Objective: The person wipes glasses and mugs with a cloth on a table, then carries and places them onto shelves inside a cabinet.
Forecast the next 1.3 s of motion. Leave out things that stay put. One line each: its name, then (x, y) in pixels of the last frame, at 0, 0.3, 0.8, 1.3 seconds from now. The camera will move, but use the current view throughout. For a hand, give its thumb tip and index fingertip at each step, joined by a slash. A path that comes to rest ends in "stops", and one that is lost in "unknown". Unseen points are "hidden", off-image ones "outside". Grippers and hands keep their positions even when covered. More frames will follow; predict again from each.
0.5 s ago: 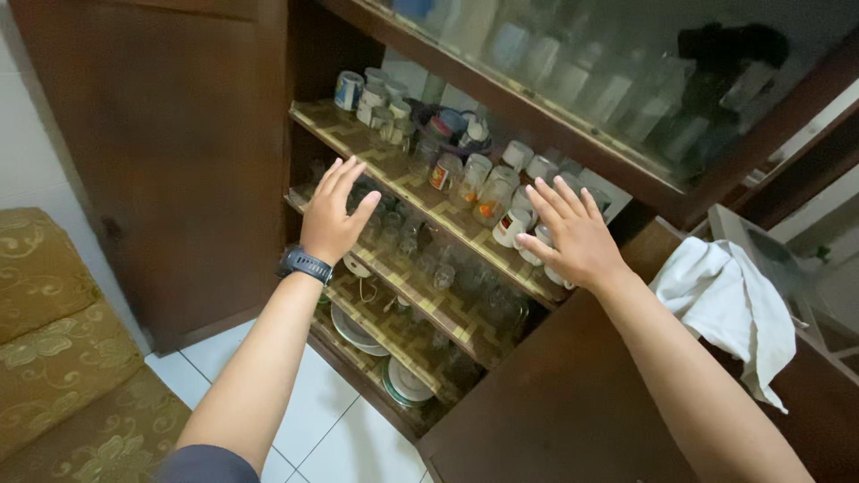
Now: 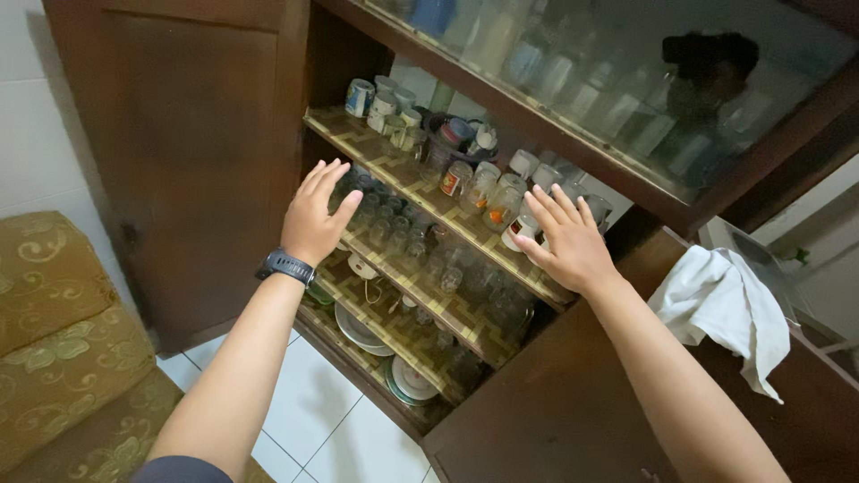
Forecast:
right hand: (518, 240)/(530, 194) (515, 239)/(528, 194) (511, 239)/(527, 194) (500, 237)/(514, 188)

